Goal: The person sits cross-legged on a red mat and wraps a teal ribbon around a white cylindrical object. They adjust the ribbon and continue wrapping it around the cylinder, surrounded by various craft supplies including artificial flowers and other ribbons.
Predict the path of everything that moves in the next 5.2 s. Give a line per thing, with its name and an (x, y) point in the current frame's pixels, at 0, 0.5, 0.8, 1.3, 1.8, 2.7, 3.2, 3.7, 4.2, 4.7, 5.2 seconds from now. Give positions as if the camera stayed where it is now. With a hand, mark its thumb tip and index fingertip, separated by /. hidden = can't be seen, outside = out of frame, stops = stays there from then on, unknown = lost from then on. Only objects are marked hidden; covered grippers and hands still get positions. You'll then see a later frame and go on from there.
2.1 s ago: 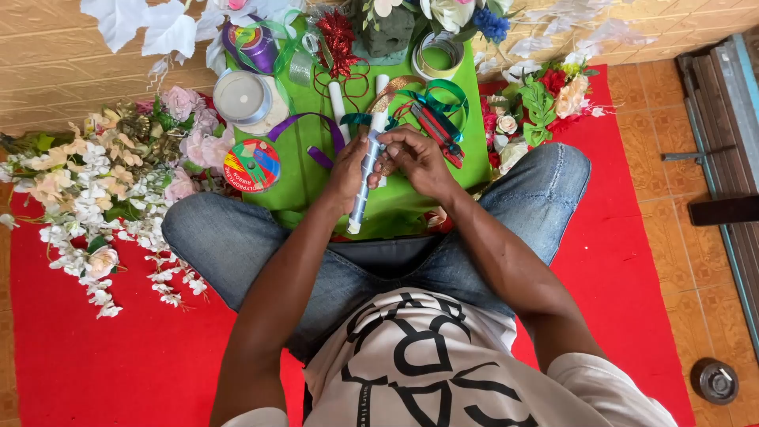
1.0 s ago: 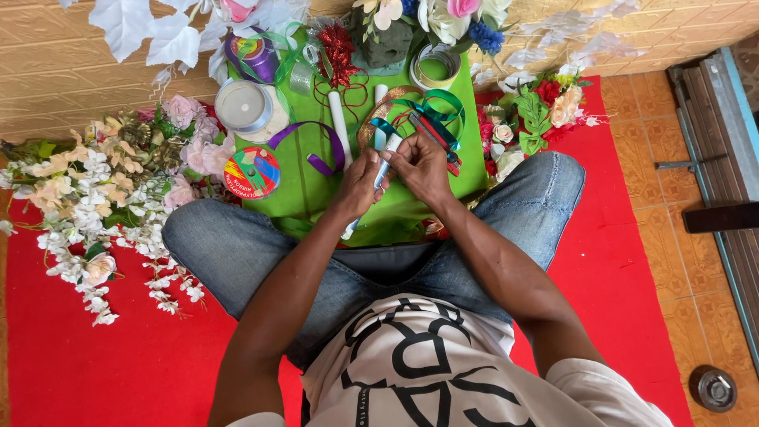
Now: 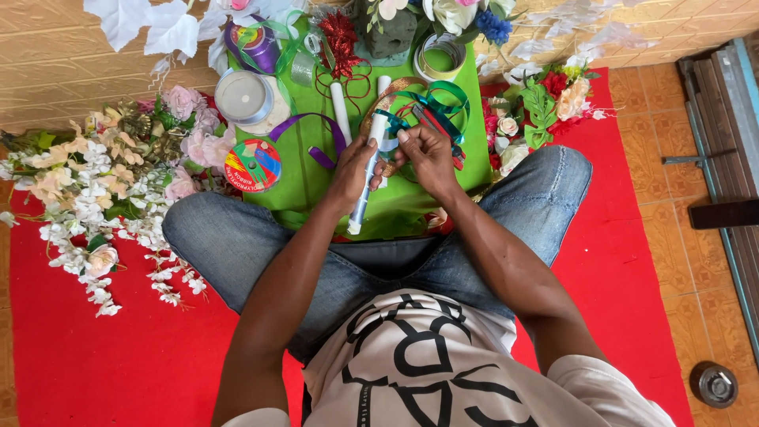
left hand: (374, 140)/(382, 147) (367, 134)/(377, 141) (377, 139)/(386, 148) (386, 147)/(392, 153) (376, 138)/(392, 154) (343, 129)/(365, 135) (353, 134)/(369, 144) (356, 131)/(371, 146) (359, 130)/(371, 153) (358, 133)/(367, 155) (357, 136)/(367, 155)
right hand: (400, 133)/(400, 144) (389, 146)/(391, 146) (383, 151)/(388, 148) (385, 150)/(389, 141) (380, 154)/(385, 144) (370, 169)/(374, 145) (367, 177)/(367, 132) (371, 174)/(370, 131) (367, 175)/(367, 131) (373, 171)/(369, 131) (375, 174)/(370, 135)

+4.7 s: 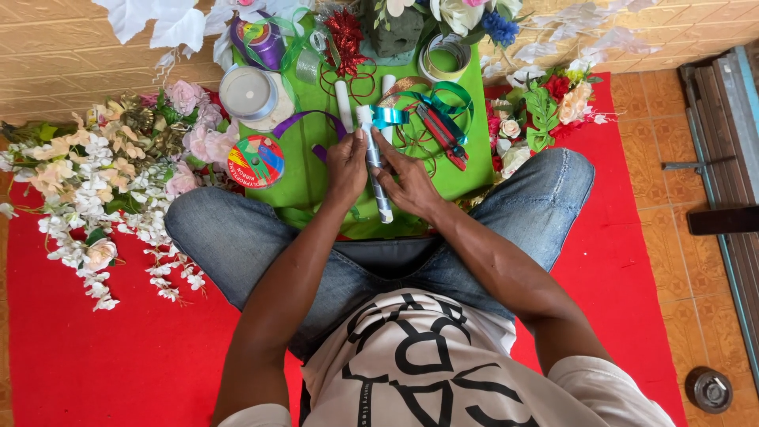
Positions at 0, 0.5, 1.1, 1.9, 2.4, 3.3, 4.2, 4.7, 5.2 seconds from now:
white cylindrical stick: (375, 165) (376, 167) (379, 165) (381, 162) (378, 161) (373, 148) (364, 128) (364, 131) (356, 134)
silvery blue satin ribbon: (374, 157) (374, 156) (377, 157) (377, 146) (376, 150) (371, 139) (362, 122) (361, 123) (355, 133)
left hand: (363, 132)/(372, 154) (362, 134)/(372, 154) (376, 139)/(378, 131) (373, 136)/(375, 120) (375, 138)/(371, 119) (358, 118)/(364, 106) (355, 93)/(359, 85) (350, 99)/(354, 93) (343, 98)/(350, 94)
right hand: (378, 169)/(375, 130) (380, 173)/(375, 134) (381, 170)/(377, 132) (384, 168)/(380, 129) (383, 166)/(380, 128) (374, 157)/(372, 116) (366, 137)/(362, 95) (361, 143)/(367, 92) (372, 134)/(376, 94)

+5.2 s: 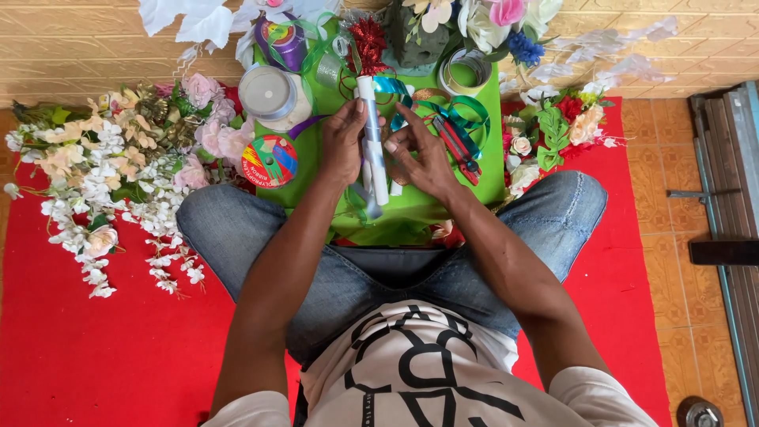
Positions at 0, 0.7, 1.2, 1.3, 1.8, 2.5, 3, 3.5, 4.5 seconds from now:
white cylindrical stick: (374, 141) (363, 137) (367, 144) (365, 148) (367, 152) (364, 152) (366, 156) (364, 153) (367, 142)
shiny teal ribbon: (391, 87) (391, 87) (391, 87) (391, 87) (391, 87) (391, 87) (391, 87) (391, 87) (397, 144)
silvery blue satin ribbon: (372, 140) (363, 143) (367, 145) (365, 152) (368, 154) (366, 158) (369, 164) (367, 163) (366, 147)
left hand: (364, 104)/(370, 100) (349, 100)/(358, 100) (355, 102)/(360, 105) (355, 106)/(360, 109) (358, 112)/(362, 114) (360, 111)/(363, 113) (366, 115)/(370, 118) (363, 112)/(366, 114) (367, 110)/(371, 104)
right hand: (391, 143)/(398, 103) (413, 136)/(407, 127) (413, 131)/(406, 127) (415, 134)/(408, 132) (417, 135)/(410, 134) (414, 138)/(407, 135) (413, 137)/(405, 135) (413, 139)/(405, 135) (408, 139)/(401, 130)

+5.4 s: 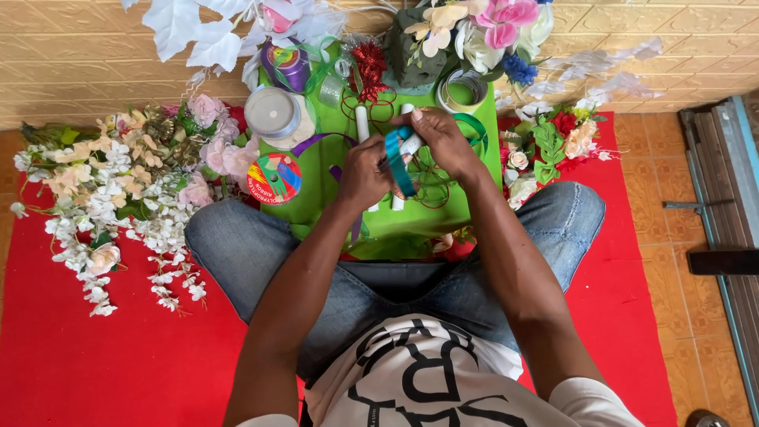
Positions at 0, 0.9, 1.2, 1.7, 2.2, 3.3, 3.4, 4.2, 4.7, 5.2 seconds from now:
white cylindrical stick: (382, 166) (372, 164) (372, 167) (378, 172) (381, 177) (383, 184) (383, 183) (384, 184) (390, 193) (388, 198)
shiny teal ribbon: (397, 157) (409, 135) (402, 134) (404, 134) (406, 136) (410, 141) (409, 139) (412, 142) (421, 157) (423, 160)
silvery blue satin ribbon: (357, 223) (356, 222) (360, 218) (376, 183) (382, 174) (387, 178) (387, 178) (389, 178) (400, 183) (400, 191)
left hand: (404, 157)/(400, 154) (393, 147)/(390, 133) (386, 141)/(384, 132) (390, 139)/(392, 135) (391, 143)/(398, 141) (393, 148)/(402, 142) (392, 147)/(400, 142) (392, 150)/(397, 149) (406, 164)/(413, 162) (415, 175)/(419, 171)
right hand: (413, 108)/(393, 123) (405, 147)/(409, 121) (406, 149)/(407, 132) (417, 145)/(415, 131) (422, 144)/(421, 133) (423, 144)/(420, 136) (423, 144)/(420, 136) (427, 142)/(424, 141) (419, 148)/(417, 141) (422, 153)/(411, 148)

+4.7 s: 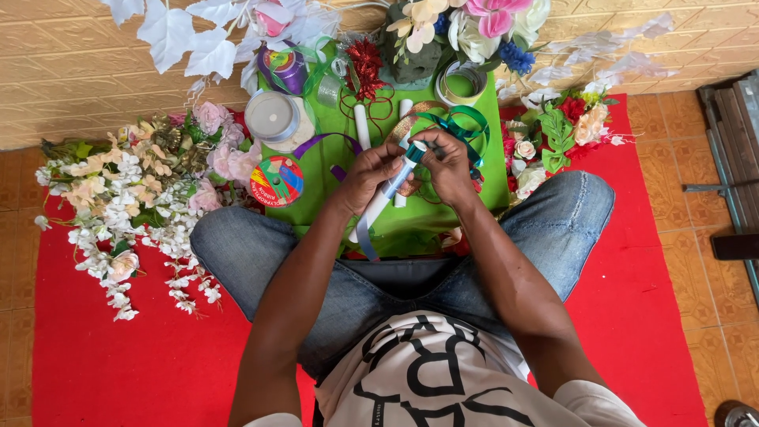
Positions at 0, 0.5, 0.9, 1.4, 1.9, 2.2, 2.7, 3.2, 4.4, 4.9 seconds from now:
white cylindrical stick: (388, 191) (386, 196) (388, 164) (379, 170) (382, 177) (383, 180) (387, 184) (391, 180) (394, 177) (389, 170)
shiny teal ribbon: (416, 153) (418, 156) (414, 150) (404, 142) (401, 137) (402, 137) (407, 142) (408, 141) (408, 142) (398, 136)
silvery blue satin ribbon: (397, 180) (398, 188) (367, 230) (370, 226) (385, 174) (387, 173) (391, 176) (392, 181) (393, 179) (391, 168)
left hand: (403, 161)/(410, 158) (412, 172)/(417, 167) (400, 153)/(400, 136) (392, 146)/(392, 130) (394, 143)/(397, 131) (391, 144)/(397, 134) (395, 149)/(403, 140) (404, 152)/(404, 136) (410, 156)/(396, 133) (398, 147)/(392, 143)
right hand: (415, 144)/(412, 137) (417, 149)/(406, 144) (434, 130)/(420, 124) (414, 140)/(414, 136) (407, 145)/(408, 137) (410, 143)/(411, 136) (411, 144)/(412, 140) (411, 146)/(409, 141) (412, 145)/(412, 136) (409, 146)/(406, 131)

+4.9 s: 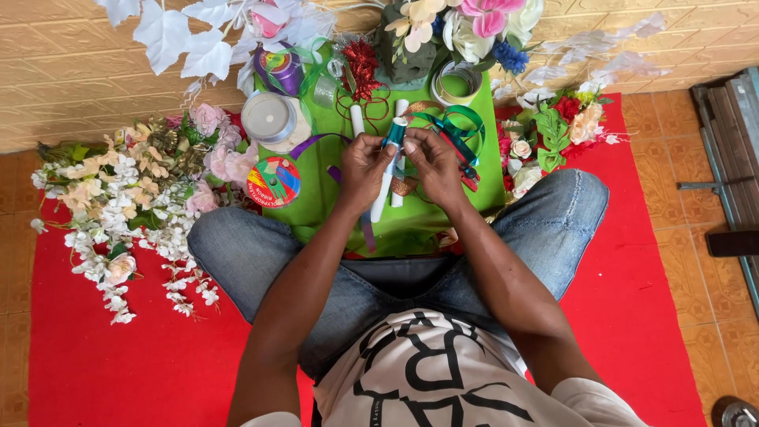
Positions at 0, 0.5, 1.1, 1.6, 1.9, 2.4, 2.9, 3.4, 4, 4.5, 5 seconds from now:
shiny teal ribbon: (395, 135) (377, 125) (383, 129) (377, 126) (376, 126) (372, 124) (376, 124) (380, 123) stops
silvery blue satin ribbon: (389, 167) (380, 156) (386, 160) (383, 157) stops
left hand: (395, 146)/(389, 142) (380, 137)/(374, 136) (386, 143)/(377, 139) (379, 140)/(372, 138) (379, 140)/(372, 139) (376, 136)/(370, 137) (380, 140)/(372, 139) (378, 141)/(375, 141) (370, 135)/(370, 137) stops
right hand: (407, 145)/(403, 131) (382, 180)/(397, 127) (386, 181)/(392, 135) (380, 183)/(393, 132) (379, 181)/(389, 134) (379, 177)/(390, 131) (380, 176)/(389, 135) (385, 174)/(392, 133) (384, 177)/(391, 135) (384, 174)/(395, 130) (381, 171)/(382, 129)

